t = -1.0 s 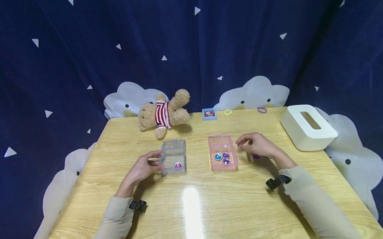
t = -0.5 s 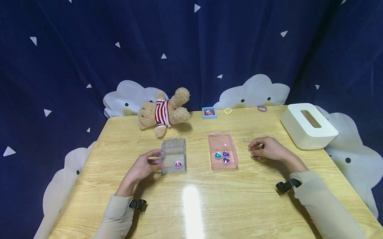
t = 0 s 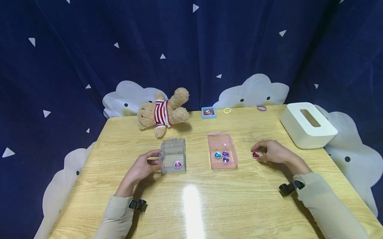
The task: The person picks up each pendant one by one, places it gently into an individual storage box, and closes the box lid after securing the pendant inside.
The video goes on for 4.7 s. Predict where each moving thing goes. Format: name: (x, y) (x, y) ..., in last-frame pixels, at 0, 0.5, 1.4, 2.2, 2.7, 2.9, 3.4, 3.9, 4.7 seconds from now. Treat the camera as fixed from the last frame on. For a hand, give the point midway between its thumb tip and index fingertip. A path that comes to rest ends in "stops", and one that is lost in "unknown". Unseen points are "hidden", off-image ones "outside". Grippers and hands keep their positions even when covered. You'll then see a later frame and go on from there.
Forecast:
magenta gem pendant: (256, 155) (254, 153) (239, 143) (207, 144) (190, 150) (185, 152) (177, 158) (175, 161) (171, 166)
right hand: (255, 155) (254, 154) (240, 145) (209, 145) (191, 151) (186, 153) (178, 159) (176, 162) (177, 159)

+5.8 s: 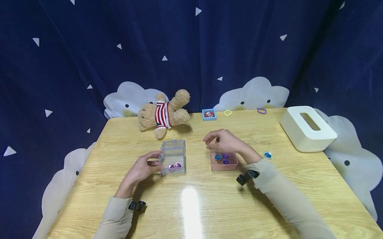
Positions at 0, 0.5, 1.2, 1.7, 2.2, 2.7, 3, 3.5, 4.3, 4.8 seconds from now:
blue gem pendant: (268, 155) (268, 155) (268, 155) (268, 155) (267, 155) (267, 153) (264, 149) (251, 143) (218, 143) (193, 149)
right hand: (207, 145) (229, 141) (254, 144) (263, 151) (266, 155) (266, 154) (264, 150) (251, 145) (219, 145) (194, 150)

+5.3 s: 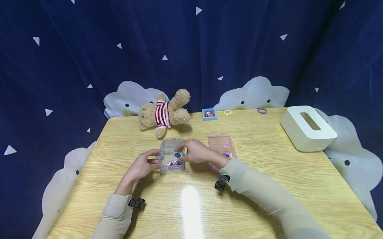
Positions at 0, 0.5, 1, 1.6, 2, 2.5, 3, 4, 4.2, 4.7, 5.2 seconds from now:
right hand: (179, 156) (176, 160) (176, 160) (175, 158) (180, 150) (183, 144) (183, 144) (185, 139) (185, 139) (183, 140) (182, 145)

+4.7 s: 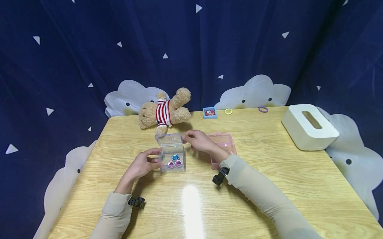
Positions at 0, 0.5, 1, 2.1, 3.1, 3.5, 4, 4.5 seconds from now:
left hand: (163, 156) (163, 157) (162, 155) (162, 153) (196, 148) (211, 153) (216, 156) (216, 156)
right hand: (184, 139) (182, 144) (183, 147) (185, 146) (220, 132) (230, 133) (234, 138) (234, 137)

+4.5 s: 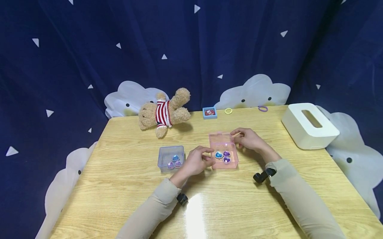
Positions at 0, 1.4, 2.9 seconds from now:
right hand: (234, 137) (236, 139) (235, 145)

